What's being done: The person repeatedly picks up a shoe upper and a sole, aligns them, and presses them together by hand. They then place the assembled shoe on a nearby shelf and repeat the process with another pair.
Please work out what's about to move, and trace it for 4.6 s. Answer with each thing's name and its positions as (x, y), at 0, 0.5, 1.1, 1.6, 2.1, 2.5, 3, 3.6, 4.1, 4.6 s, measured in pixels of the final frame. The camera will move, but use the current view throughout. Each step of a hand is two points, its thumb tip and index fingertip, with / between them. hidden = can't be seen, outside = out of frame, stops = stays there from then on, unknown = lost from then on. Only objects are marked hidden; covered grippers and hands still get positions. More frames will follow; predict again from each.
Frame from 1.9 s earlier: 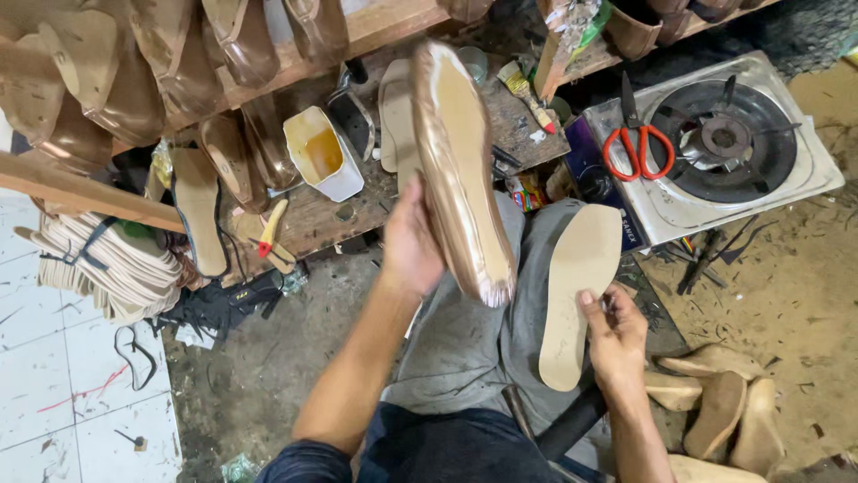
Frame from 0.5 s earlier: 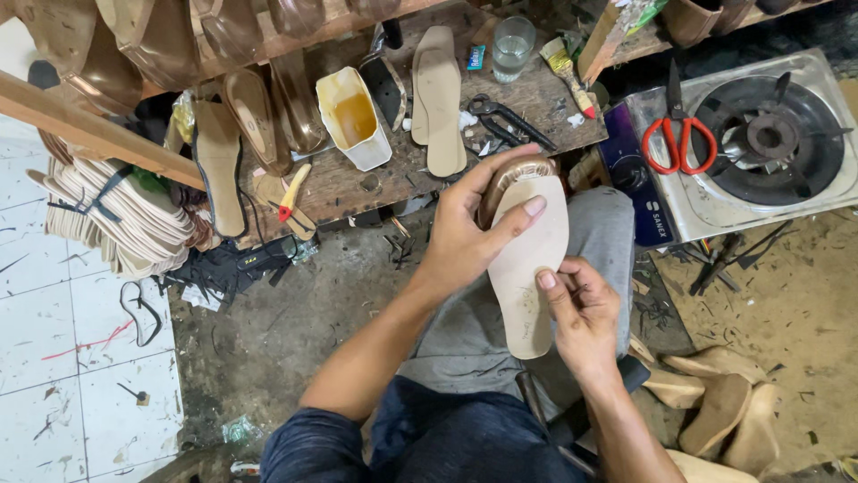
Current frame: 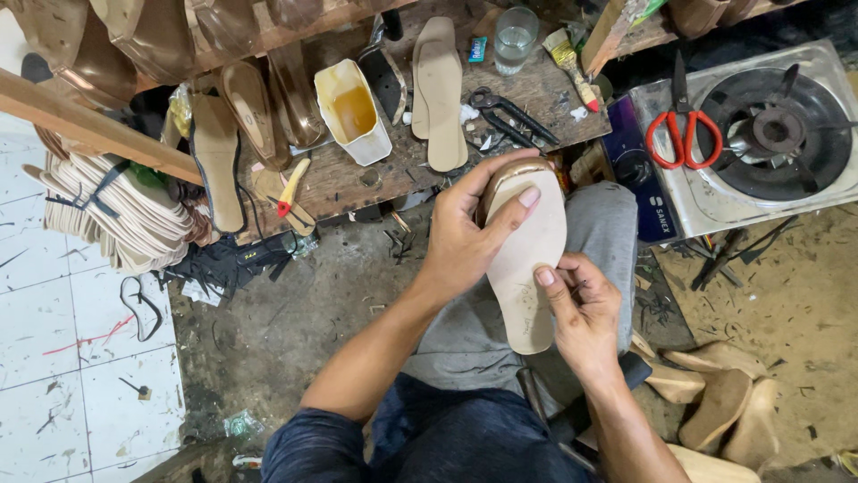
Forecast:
bronze shoe upper on a last: (509, 174) (502, 176) (497, 222) (463, 195) (470, 195) (471, 192) (524, 240) (550, 259) (550, 257) (542, 268)
beige sole with handwriting: (526, 260) (521, 255) (505, 235) (473, 187) (461, 192) (461, 192) (523, 238) (557, 259) stops
thin marking tool: hidden hidden hidden hidden hidden hidden hidden (550, 310) (548, 310) (602, 245)
left hand: (533, 197)/(534, 157) (527, 193)/(531, 154) (500, 175)/(501, 149) (445, 119)/(437, 96) (418, 127)/(413, 110) (417, 127)/(412, 110) (522, 175)/(525, 149) (578, 211)/(582, 180) (541, 276)/(570, 220) (584, 278)/(596, 232)
right hand: (542, 272)/(539, 266) (536, 265)/(534, 259) (520, 261)/(530, 249) (493, 286)/(512, 256) (498, 281)/(566, 233) (496, 283)/(512, 262) (524, 326)/(535, 303) (525, 329)/(560, 257) (529, 333)/(560, 265) (618, 241)/(599, 242)

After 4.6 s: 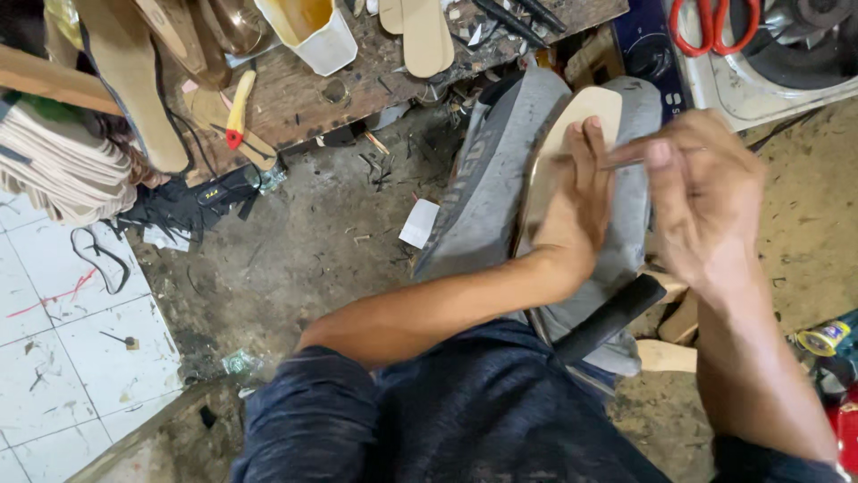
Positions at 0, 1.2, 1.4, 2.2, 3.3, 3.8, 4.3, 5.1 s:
bronze shoe upper on a last: (539, 188) (530, 226) (539, 196) (559, 169) (560, 168) hidden hidden hidden
beige sole with handwriting: (563, 174) (577, 161) (558, 181) (587, 149) (578, 177) (569, 185) (563, 185) (560, 189)
thin marking tool: (625, 160) hidden hidden (647, 59) (657, 145) (604, 216) (571, 268) (535, 304)
left hand: (585, 196)/(602, 142) (577, 236)/(584, 227) (588, 220)/(605, 176) (598, 205)/(613, 166) (579, 196)/(596, 159) (574, 189)/(589, 153) (573, 179)/(585, 151) (564, 181)/(582, 153)
right hand: (647, 154)/(620, 157) (550, 210)/(533, 193) (568, 143)/(565, 134) (628, 68)/(639, 71) (675, 136)/(666, 148) (612, 233)/(608, 234) (580, 293)/(577, 285) (530, 330)/(527, 317)

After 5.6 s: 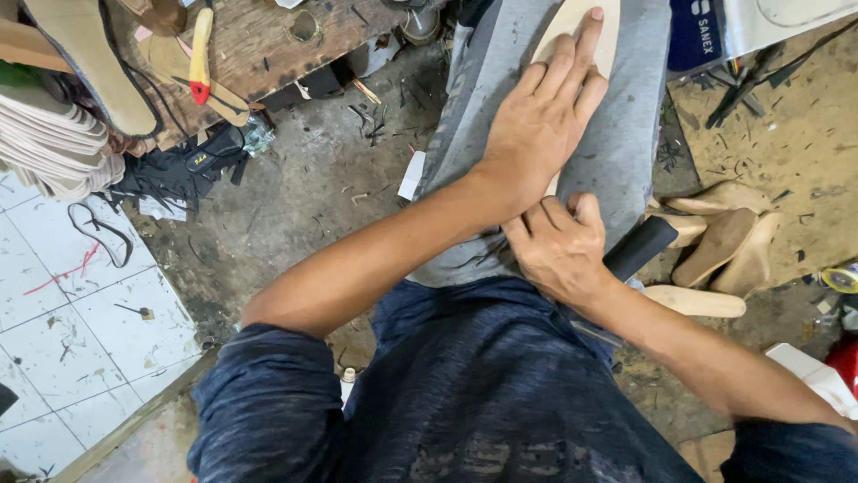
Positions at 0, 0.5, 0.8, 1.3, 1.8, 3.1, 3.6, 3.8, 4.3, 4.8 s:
bronze shoe upper on a last: hidden (522, 135) (556, 120) (518, 76) (454, 35) outside outside outside stops
beige sole with handwriting: (570, 94) (562, 105) (607, 117) (655, 113) (630, 129) (630, 129) (645, 125) (646, 120) (698, 121) outside
bronze shoe upper on a last: hidden hidden hidden hidden hidden outside outside outside outside (536, 130)
thin marking tool: hidden hidden hidden (668, 173) hidden hidden hidden hidden hidden outside
left hand: (568, 103)/(591, 60) (548, 42)/(547, 35) (561, 89)/(572, 65) outside outside outside unknown
right hand: (514, 228)/(507, 207) (530, 172)/(576, 119) (583, 173)/(647, 119) (630, 165)/(716, 106) (686, 152)/(667, 138) (638, 96)/(658, 35) (636, 138)/(677, 98) (596, 151)/(681, 84) (694, 134)/(702, 110) outside

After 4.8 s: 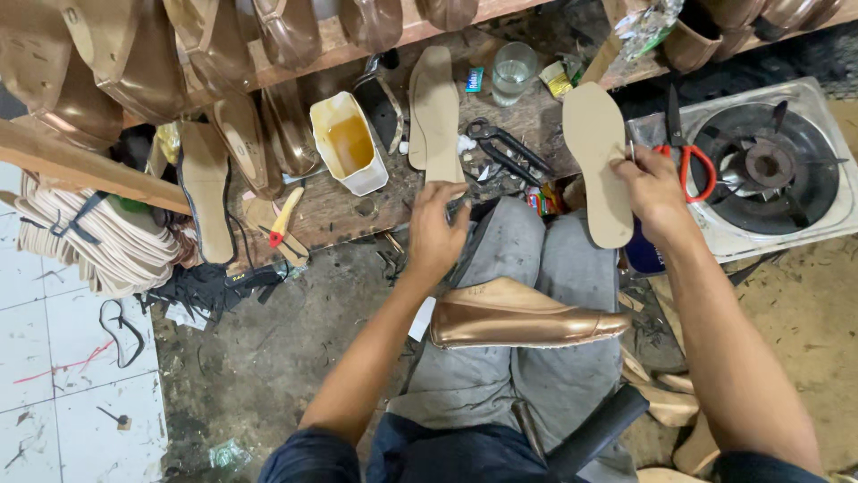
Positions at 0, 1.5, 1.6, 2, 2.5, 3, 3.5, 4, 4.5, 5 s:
beige sole with handwriting: (599, 161) (559, 178) stops
bronze shoe upper on a last: (526, 317) (538, 265) (533, 266) (520, 266) (523, 230) (523, 230) (515, 228) (477, 255) (462, 245) (457, 245)
plain beige sole: (438, 123) (622, 323) (611, 326) (572, 320) (553, 326) (554, 327) (545, 317) (512, 263) (490, 248) (489, 246)
left hand: (468, 208)/(464, 188) (560, 272)/(543, 206) (556, 267)/(541, 203) (528, 246)/(543, 197) (549, 250)/(549, 204) (549, 250)/(553, 209) (539, 246)/(542, 209) (474, 178)/(467, 154) (441, 163)/(433, 146) (430, 163)/(423, 148)
right hand: (619, 164)/(612, 160) (640, 326)/(632, 328) (626, 324)/(616, 326) (584, 318)/(577, 318) (561, 315)/(555, 311) (561, 316)/(556, 310) (550, 309)/(552, 300) (502, 338)/(527, 307) (511, 327)/(531, 304) (509, 325)/(562, 293)

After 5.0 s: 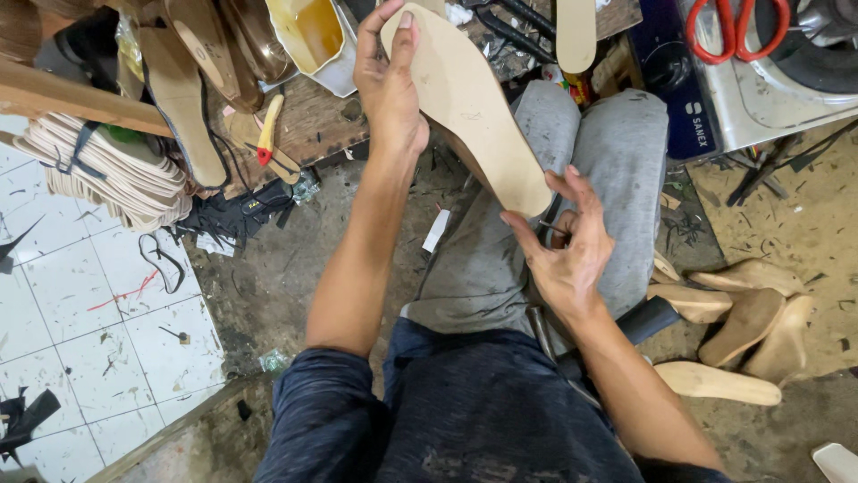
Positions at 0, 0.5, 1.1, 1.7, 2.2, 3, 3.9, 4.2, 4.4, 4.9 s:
bronze shoe upper on a last: (456, 134) (462, 124) (549, 210) (560, 195) (548, 197) (560, 180) (541, 209) (540, 194) (542, 179) (542, 167)
plain beige sole: (466, 110) (471, 104) (566, 205) (566, 196) (571, 184) (599, 169) (560, 186) (562, 167) (562, 159) (569, 160)
thin marking tool: hidden hidden (555, 263) (550, 251) (622, 202) hidden hidden hidden hidden (584, 90)
left hand: (409, 27)/(398, 8) (416, 18)/outside (586, 136)/(591, 103) (552, 202)/(584, 156) (576, 221)/(591, 162) (594, 267)/(609, 252) (593, 219)/(618, 176) (584, 213)/(612, 171) (585, 205)/(602, 163) (585, 198)/(596, 160)
right hand: (509, 215)/(567, 171) (514, 220)/(527, 198) (535, 284)/(573, 205) (534, 276)/(571, 197) (630, 215)/(627, 199) (513, 255)/(510, 239) (536, 147)/(542, 137) (549, 104)/(563, 98) (554, 90)/(572, 88) (608, 80)/(616, 88)

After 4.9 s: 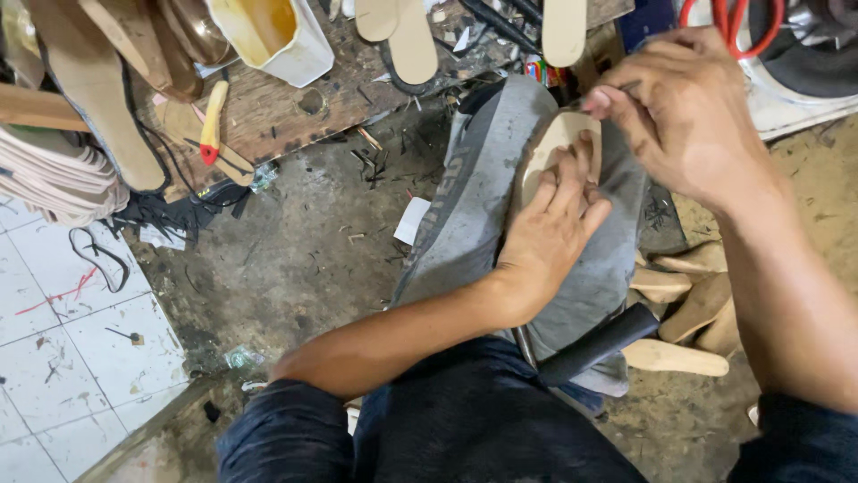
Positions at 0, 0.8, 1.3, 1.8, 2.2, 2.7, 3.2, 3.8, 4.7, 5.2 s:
bronze shoe upper on a last: (526, 181) (534, 184) (534, 184) (533, 195) (532, 199) (530, 203) (528, 207) (513, 262) (441, 133) (431, 125)
plain beige sole: (554, 174) (557, 186) (553, 201) (550, 213) (545, 218) (542, 221) (547, 216) (546, 239) (614, 253) (621, 242)
thin marking tool: (576, 107) (638, 121) (633, 159) (607, 234) (559, 301) (525, 341) hidden hidden hidden hidden
left hand: (570, 216)/(582, 176) (566, 219)/(584, 179) (566, 216)/(584, 178) (562, 221)/(580, 184) (558, 221)/(577, 187) (549, 215)/(572, 184) (553, 217)/(573, 186) (556, 250)/(583, 190) (360, 56)/(394, 33) (346, 69)/(378, 52)
right hand: (604, 99)/(611, 107) (637, 120)/(633, 131) (640, 162)/(632, 165) (615, 251)/(608, 248) (564, 319)/(563, 311) (524, 371)/(519, 352) (495, 356)/(487, 342) (502, 348)/(502, 344) (606, 275)/(626, 255) (587, 274)/(587, 261)

